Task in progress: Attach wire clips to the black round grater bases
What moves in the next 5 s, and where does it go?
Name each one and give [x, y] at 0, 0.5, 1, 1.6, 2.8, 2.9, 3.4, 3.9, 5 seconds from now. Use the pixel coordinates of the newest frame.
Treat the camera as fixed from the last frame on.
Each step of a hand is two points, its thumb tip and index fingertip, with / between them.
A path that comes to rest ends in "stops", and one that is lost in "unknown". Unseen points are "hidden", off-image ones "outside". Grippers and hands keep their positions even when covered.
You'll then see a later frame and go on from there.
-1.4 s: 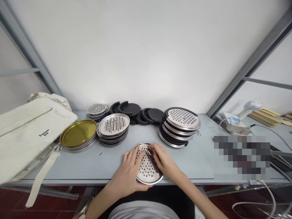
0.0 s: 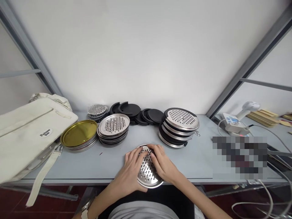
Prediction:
left hand: [145, 189]/[148, 155] [147, 189]/[148, 151] [147, 192]/[148, 151] [152, 192]/[151, 152] [150, 193]/[150, 153] [150, 194]/[150, 154] [153, 194]/[149, 154] [154, 192]/[150, 157] [146, 190]/[141, 145]
right hand: [152, 155]/[146, 148] [153, 155]/[148, 149] [154, 153]/[151, 146] [153, 154]/[150, 146] [154, 152]/[152, 145] [154, 153]/[152, 146] [153, 156]/[149, 146] [152, 156]/[149, 146] [148, 162]/[141, 161]

